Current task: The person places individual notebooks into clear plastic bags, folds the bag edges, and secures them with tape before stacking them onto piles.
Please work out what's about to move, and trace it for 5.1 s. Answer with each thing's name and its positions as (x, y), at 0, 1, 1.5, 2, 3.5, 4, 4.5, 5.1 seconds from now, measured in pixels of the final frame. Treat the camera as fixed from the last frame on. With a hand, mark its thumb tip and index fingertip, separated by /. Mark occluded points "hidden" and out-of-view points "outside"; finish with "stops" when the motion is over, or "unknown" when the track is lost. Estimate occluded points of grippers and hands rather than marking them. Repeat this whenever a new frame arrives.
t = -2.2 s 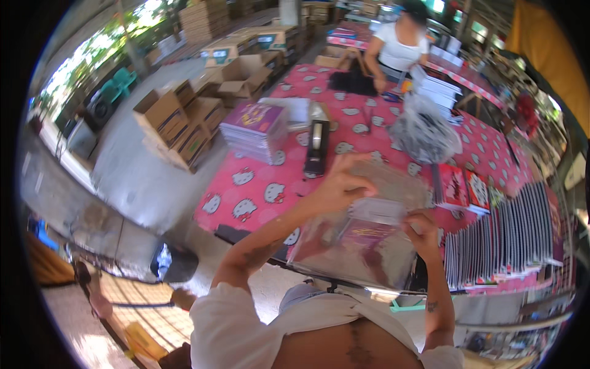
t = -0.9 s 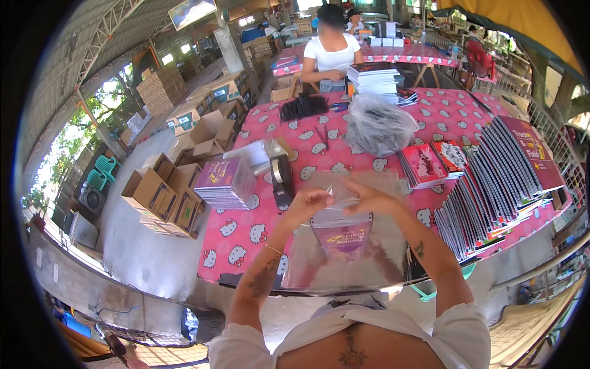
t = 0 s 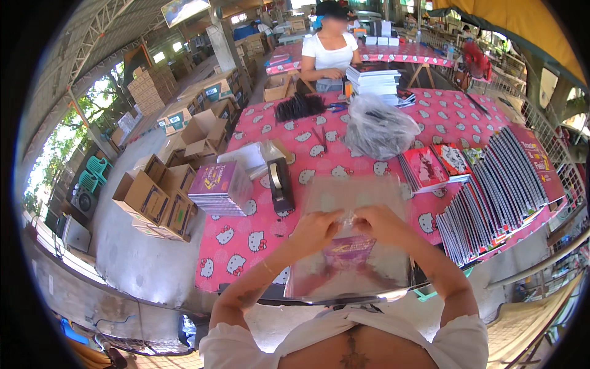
plastic-wrapped bundle of purple notebooks: (349, 246) (343, 239) (341, 237) (339, 226) (219, 176) stops
bundle of spiral notebooks with purple and dark covers: (535, 164) (535, 164) (535, 164) (535, 164) (539, 166) (533, 164) (528, 162) (528, 154)
left hand: (337, 234)/(341, 215) (269, 207)/(269, 207) (340, 216)/(340, 214) (324, 245)/(316, 225) (518, 202)/(541, 168) (516, 177)/(528, 150) (511, 192)/(525, 151) (497, 175)/(513, 145)
right hand: (359, 235)/(358, 225) (352, 214)/(351, 205) (352, 214)/(351, 200) (346, 234)/(358, 202) (542, 197)/(548, 185) (552, 191)/(552, 172) (544, 197)/(553, 173) (549, 164)/(557, 132)

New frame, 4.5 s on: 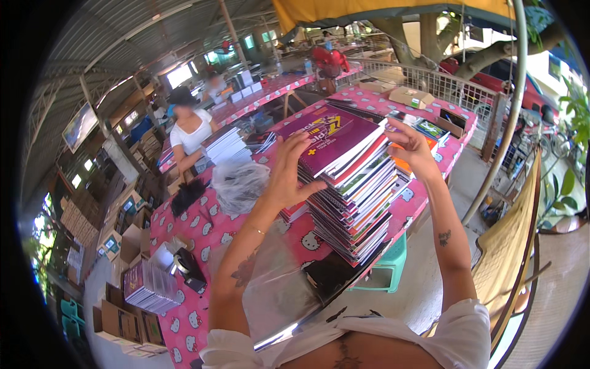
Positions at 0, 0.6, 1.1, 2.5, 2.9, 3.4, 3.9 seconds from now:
bundle of spiral notebooks with purple and dark covers: (334, 140) (312, 139) (239, 280) (248, 301) (248, 299) (257, 279) (255, 281)
left hand: (325, 182)/(308, 140) (298, 180)/(289, 145) (244, 307)/(222, 283) (268, 309)/(238, 278) (248, 308)/(226, 296) (242, 280)/(247, 283) (242, 283)/(239, 292)
right hand: (388, 152)/(387, 120) (339, 129)/(336, 88) (264, 293)/(264, 248) (265, 309)/(265, 284) (264, 304)/(258, 274) (300, 287)/(290, 256) (277, 273)/(279, 276)

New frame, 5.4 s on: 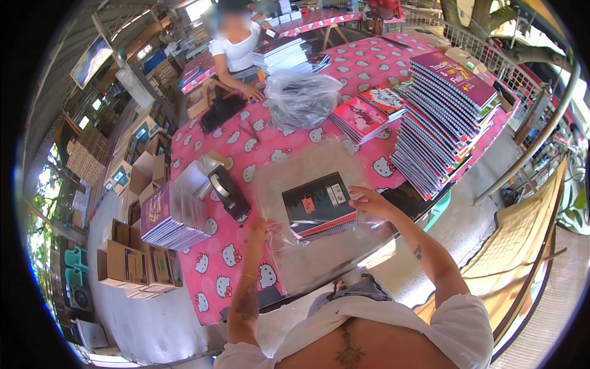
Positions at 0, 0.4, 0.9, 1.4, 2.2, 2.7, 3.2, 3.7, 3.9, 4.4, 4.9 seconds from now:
clear plastic wrapping sheet: (319, 217) (318, 216) (316, 214) (317, 203) (318, 198) (321, 198) (318, 200) (320, 204) (319, 206) (312, 206) (312, 207)
left hand: (266, 222)/(270, 223) (284, 223)/(285, 227) (286, 225)/(286, 225) (266, 232)/(266, 229) (271, 191)/(270, 188) (305, 168)/(305, 160) (315, 172)/(309, 167) (327, 209)/(329, 204) (321, 209)/(323, 207) (325, 215)/(325, 207) (232, 224)/(228, 218)
right hand: (350, 203)/(349, 189) (352, 200)/(351, 194) (352, 201)/(353, 191) (393, 190)/(394, 184) (314, 242)/(316, 221) (317, 243)/(316, 220) (315, 244)/(313, 220) (319, 237)/(316, 218) (329, 227)/(322, 214) (345, 196)/(346, 178) (340, 230)/(335, 210)

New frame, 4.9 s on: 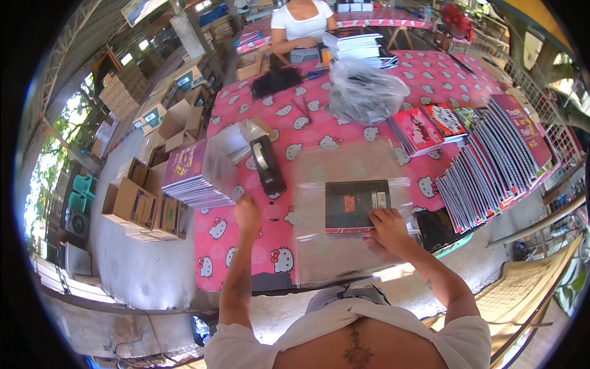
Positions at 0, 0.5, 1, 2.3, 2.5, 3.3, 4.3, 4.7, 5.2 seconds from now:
clear plastic wrapping sheet: (354, 207) (349, 208) (355, 206) (363, 195) (356, 197) (352, 196) (358, 187) (359, 190) (363, 196)
left hand: (261, 199)/(258, 191) (264, 194)/(267, 195) (365, 209)/(351, 206) (269, 175)/(268, 178) (270, 179)/(271, 181) (332, 175)/(332, 159) (326, 170)/(327, 164) (326, 166)/(329, 161) (354, 174)/(358, 168)
right hand: (370, 236)/(372, 215) (366, 238)/(368, 216) (367, 237)/(371, 218) (391, 199)/(395, 184) (366, 206)/(365, 189) (333, 202)/(329, 179) (374, 201)/(374, 169) (396, 169)/(397, 135) (378, 223)/(364, 190)

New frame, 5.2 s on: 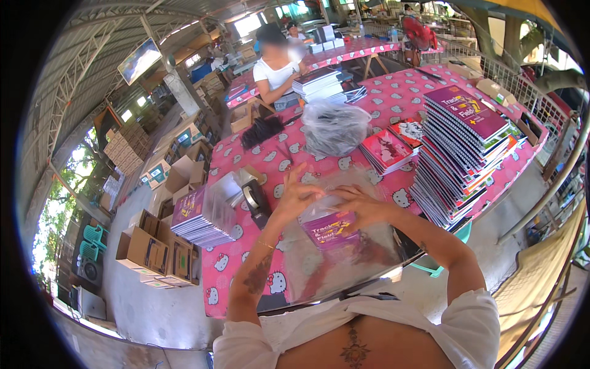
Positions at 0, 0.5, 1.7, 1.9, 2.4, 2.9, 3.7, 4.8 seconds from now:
left hand: (318, 199)/(320, 193) (311, 198)/(308, 174) (303, 195)/(301, 186) (310, 192)/(306, 186) (292, 197)/(292, 176) (311, 216)/(309, 205) (313, 206)/(312, 203) (246, 225)/(240, 226)
right hand: (347, 237)/(329, 210) (328, 187)/(325, 176) (318, 179)/(314, 171) (318, 192)/(314, 178) (307, 189)/(302, 179) (337, 223)/(321, 197) (329, 207)/(326, 195) (324, 203)/(324, 194)

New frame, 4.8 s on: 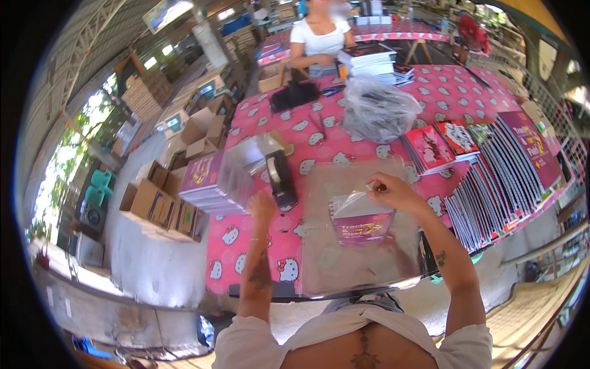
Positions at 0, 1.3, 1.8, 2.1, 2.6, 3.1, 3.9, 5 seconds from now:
bundle of spiral notebooks with purple and dark covers: (361, 221) (392, 214) (385, 235) (372, 248) (366, 245) (367, 242) (378, 247) (379, 245)
clear plastic wrapping sheet: (360, 211) (388, 199) (384, 219) (371, 236) (365, 236) (366, 234) (378, 239) (379, 237)
left hand: (270, 198)/(264, 197) (374, 233)/(349, 201) (345, 205)/(344, 195) (276, 190)/(277, 192) (283, 197)/(283, 198) (349, 219)/(356, 211) (382, 216)/(384, 185) (363, 237)/(371, 223)
right hand: (367, 197)/(368, 187) (403, 228)/(388, 218) (416, 199)/(411, 188) (376, 241)/(377, 220) (358, 243)/(362, 228) (365, 246)/(364, 224) (390, 258)/(381, 228) (393, 231)/(391, 224)

